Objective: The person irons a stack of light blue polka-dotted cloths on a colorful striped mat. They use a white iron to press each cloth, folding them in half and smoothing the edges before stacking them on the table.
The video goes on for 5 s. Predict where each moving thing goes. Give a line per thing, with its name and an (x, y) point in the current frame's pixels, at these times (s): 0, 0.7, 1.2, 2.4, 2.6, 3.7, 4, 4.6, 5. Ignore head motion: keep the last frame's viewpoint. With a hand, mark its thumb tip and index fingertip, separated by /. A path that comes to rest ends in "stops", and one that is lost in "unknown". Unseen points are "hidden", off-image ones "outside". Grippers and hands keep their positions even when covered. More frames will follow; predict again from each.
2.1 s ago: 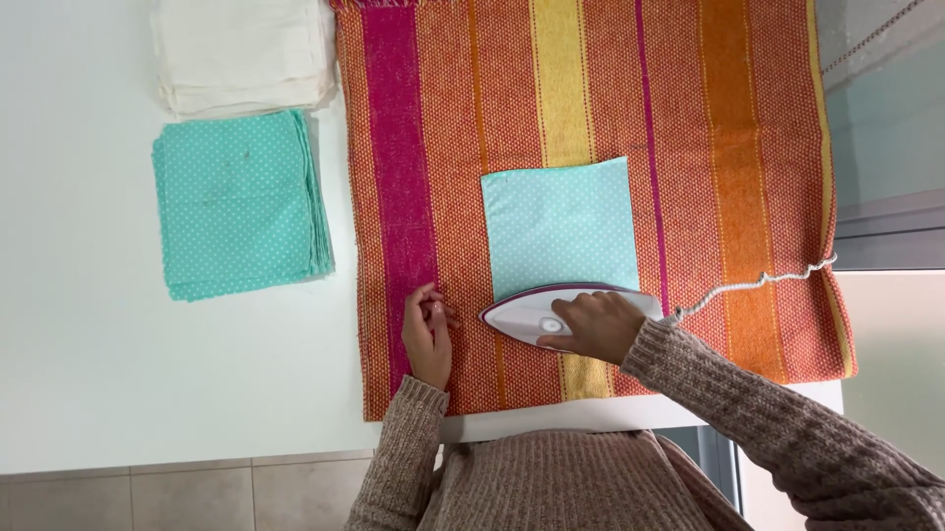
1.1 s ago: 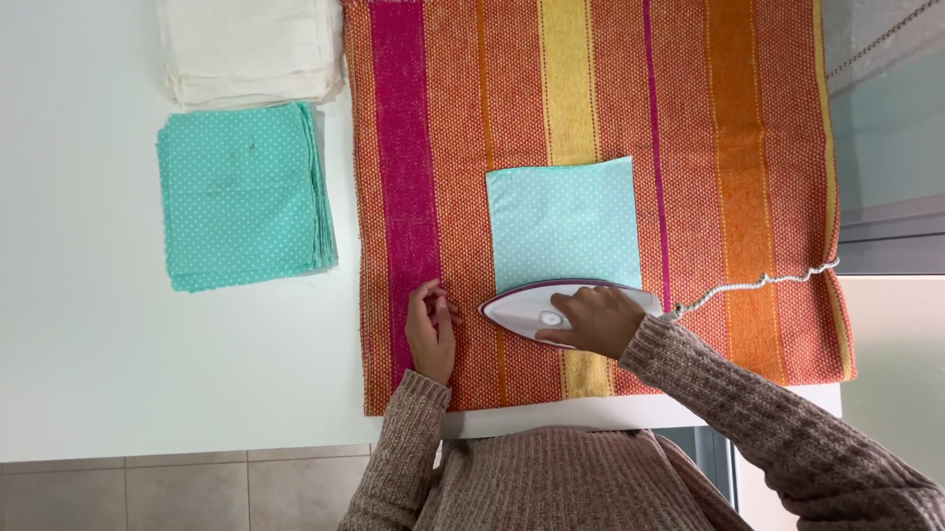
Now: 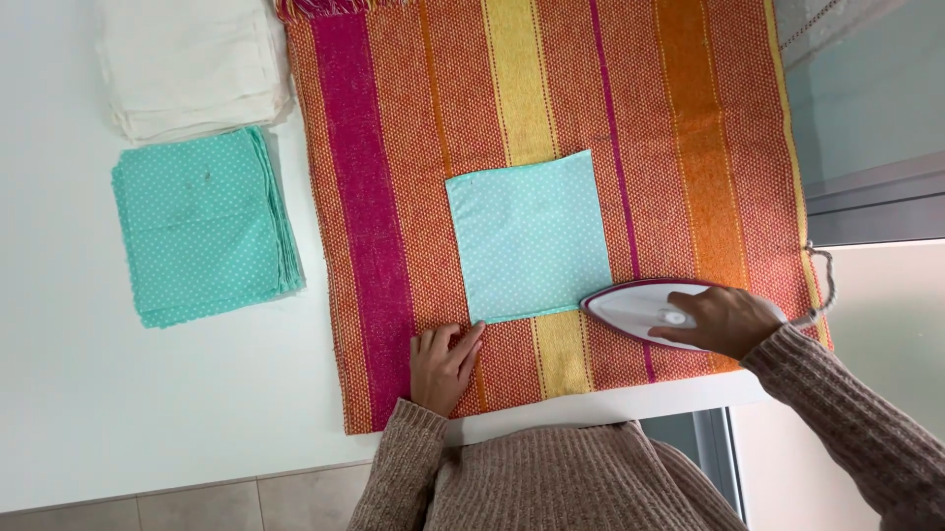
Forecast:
white iron with magenta trim: (679, 314) (541, 315) (539, 321) (534, 315) (536, 322) (515, 318) (536, 328) (606, 337) (675, 323)
left hand: (477, 341)/(479, 320) (405, 328)/(409, 317) (400, 332)/(402, 318) (399, 336)/(397, 322) (394, 334)/(392, 320) (384, 333)/(393, 319) (408, 333)/(410, 317) (469, 347)/(480, 336) (469, 343)/(481, 333)
right hand: (659, 333)/(676, 311) (511, 348)/(532, 308) (563, 327)/(538, 297) (546, 318)/(550, 284) (523, 323)/(536, 304) (503, 330)/(516, 302) (523, 331)/(541, 312) (598, 343)/(617, 322) (663, 326)/(680, 311)

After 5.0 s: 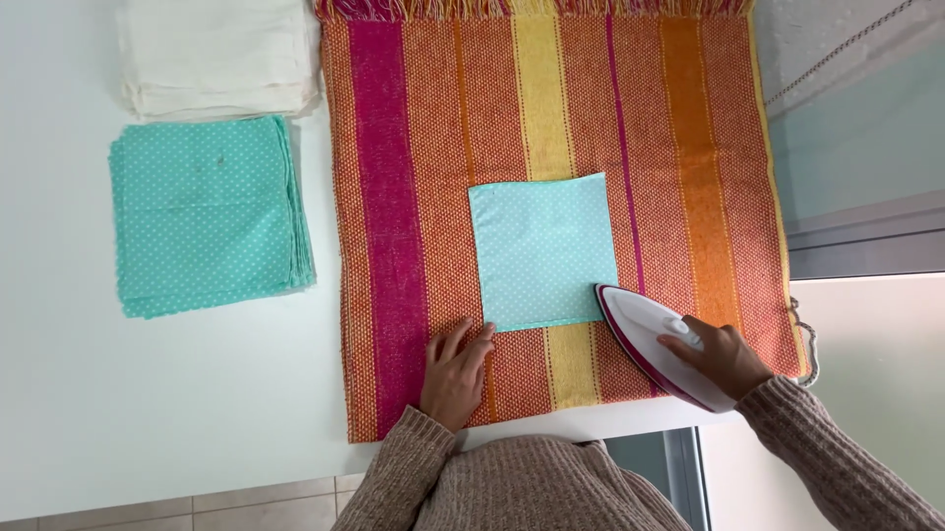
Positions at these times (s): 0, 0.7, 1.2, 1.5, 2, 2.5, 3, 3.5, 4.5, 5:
white iron with magenta trim: (670, 344) (554, 334) (599, 326) (684, 292) (636, 118) (643, 130) (639, 113) (656, 113) (644, 151) (582, 145)
left hand: (478, 354)/(491, 344) (440, 337)/(441, 316) (483, 243)/(468, 199) (484, 183)/(472, 158) (487, 176)/(475, 183) (484, 167)/(473, 181) (506, 171)/(494, 157) (581, 184)/(584, 147) (545, 190)/(541, 153) (469, 171)/(468, 152)
right hand: (660, 346)/(674, 333) (541, 342)/(557, 321) (591, 332)/(609, 313) (681, 284)/(680, 279) (627, 113)/(638, 115) (643, 126)/(636, 116) (640, 109)/(641, 104) (661, 123)/(656, 110) (658, 155)/(633, 158) (577, 154)/(586, 142)

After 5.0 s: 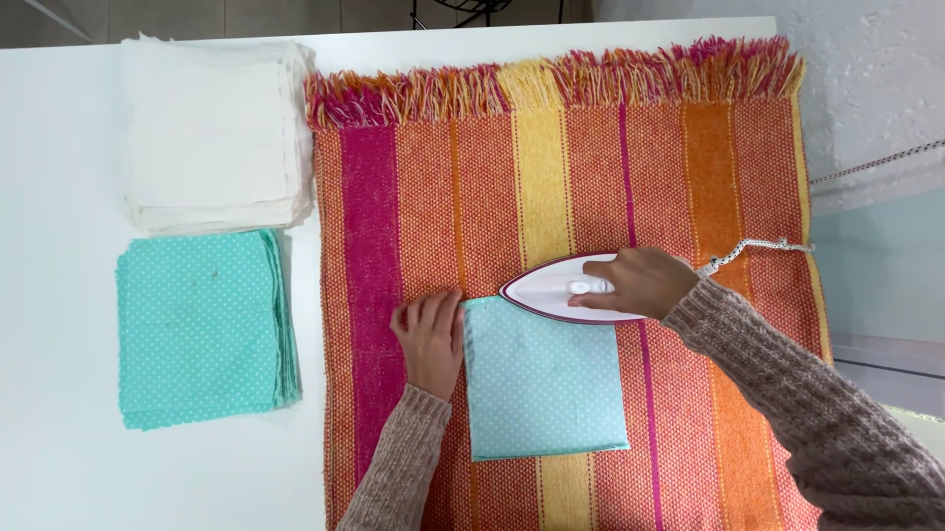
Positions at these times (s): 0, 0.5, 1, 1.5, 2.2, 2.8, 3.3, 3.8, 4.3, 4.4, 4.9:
white iron with magenta trim: (585, 288) (578, 287) (569, 288) (567, 288) (569, 291) (553, 294) (527, 301) (522, 306) (524, 317) (525, 320) (527, 333)
left hand: (462, 308)/(462, 287) (475, 304)/(458, 301) (466, 299)/(454, 304) (476, 298)/(472, 295) (464, 302)/(465, 298) (449, 309)/(463, 293) (410, 320)/(404, 279) (415, 322)/(409, 278) (420, 318)/(416, 280) (421, 318)/(415, 282) (428, 322)/(415, 285)
right hand: (578, 302)/(591, 280) (572, 299)/(583, 278) (559, 301)/(570, 281) (560, 303)/(572, 281) (559, 304)/(573, 284) (541, 308)/(556, 284) (507, 311)/(527, 290) (500, 312)/(519, 291) (500, 321)/(521, 299) (499, 324)/(521, 301) (496, 331)/(525, 310)

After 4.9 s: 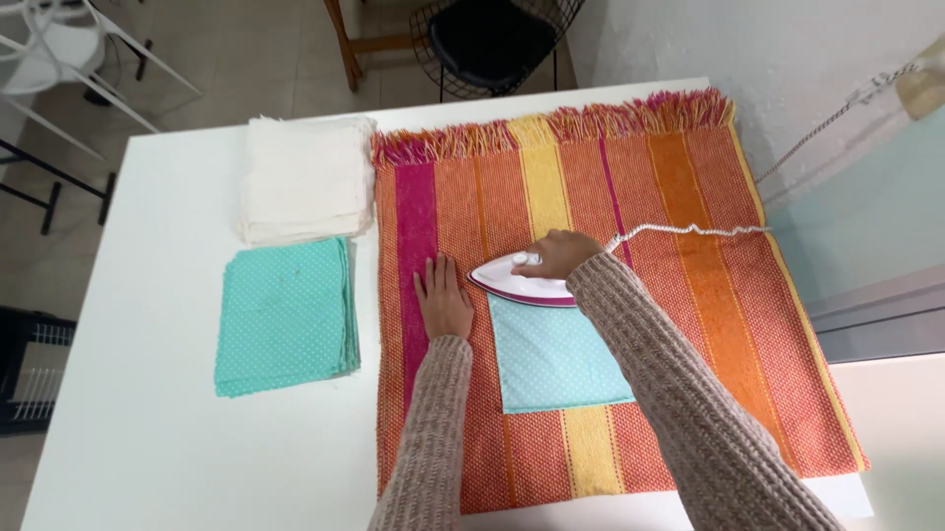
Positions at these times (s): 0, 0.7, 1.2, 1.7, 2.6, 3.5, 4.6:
white iron with magenta trim: (537, 277) (533, 286) (532, 283) (531, 284) (531, 276) (529, 276) (633, 296)
left hand: (462, 291)/(452, 259) (461, 293)/(448, 261) (461, 291)/(449, 259) (456, 299)/(451, 268) (450, 294)/(451, 265) (449, 294)/(450, 265) (480, 301)/(490, 284)
right hand: (514, 270)/(536, 266) (513, 278)/(535, 269) (511, 272)/(533, 263) (511, 275)/(533, 266) (512, 276)/(527, 263) (511, 276)/(528, 266) (613, 284)/(628, 280)

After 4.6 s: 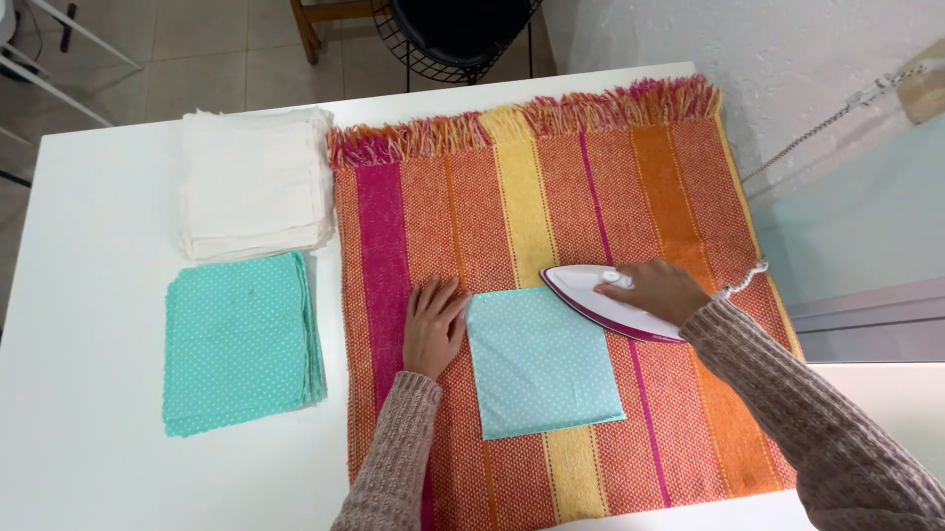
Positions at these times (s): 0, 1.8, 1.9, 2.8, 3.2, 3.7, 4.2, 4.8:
white iron with magenta trim: (623, 301) hidden (669, 303) (668, 313) (669, 313) (683, 305) stops
light blue polka-dotted cloth: (238, 341) (238, 341) (238, 341) (218, 344) (221, 342) (410, 352) (562, 423) (549, 370)
left hand: (461, 313)/(470, 293) (285, 325)/(270, 325) (280, 326)/(268, 322) (291, 317)/(272, 330) (267, 310)/(262, 318) (413, 358)/(434, 344) (490, 438)/(503, 379) (490, 372)/(474, 335)

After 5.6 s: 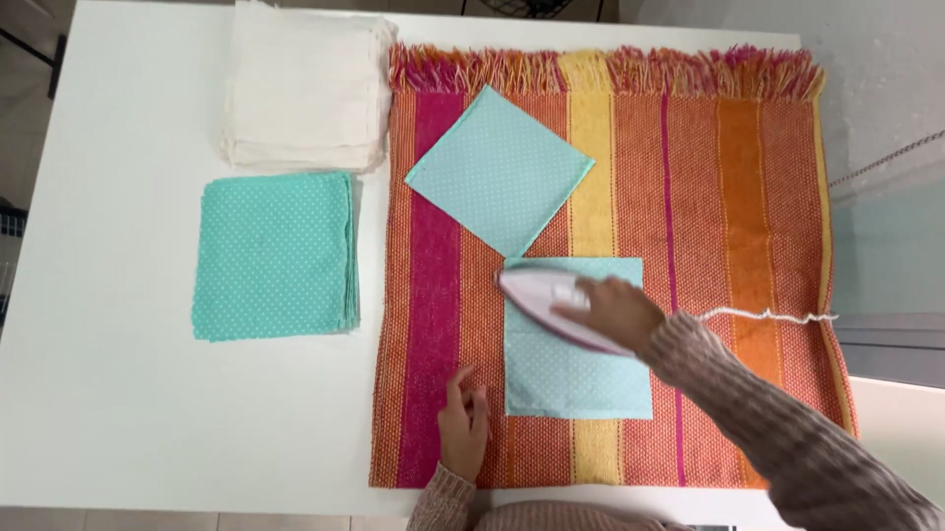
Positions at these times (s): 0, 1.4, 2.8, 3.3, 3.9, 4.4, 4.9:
white iron with magenta trim: (576, 308) (554, 344) (651, 362) (658, 303) (656, 304) (622, 396) (785, 365)
left hand: (481, 391)/(472, 368) (428, 380)/(431, 366) (578, 337)/(568, 298) (576, 339)/(567, 296) (526, 333)/(498, 295) (477, 345)/(455, 315) (573, 425)/(587, 398)
right hand: (557, 308)/(578, 285) (534, 355)/(556, 336) (623, 353)/(649, 358) (634, 285)/(666, 297) (630, 279)/(658, 295) (603, 411)/(591, 393) (746, 344)/(795, 334)

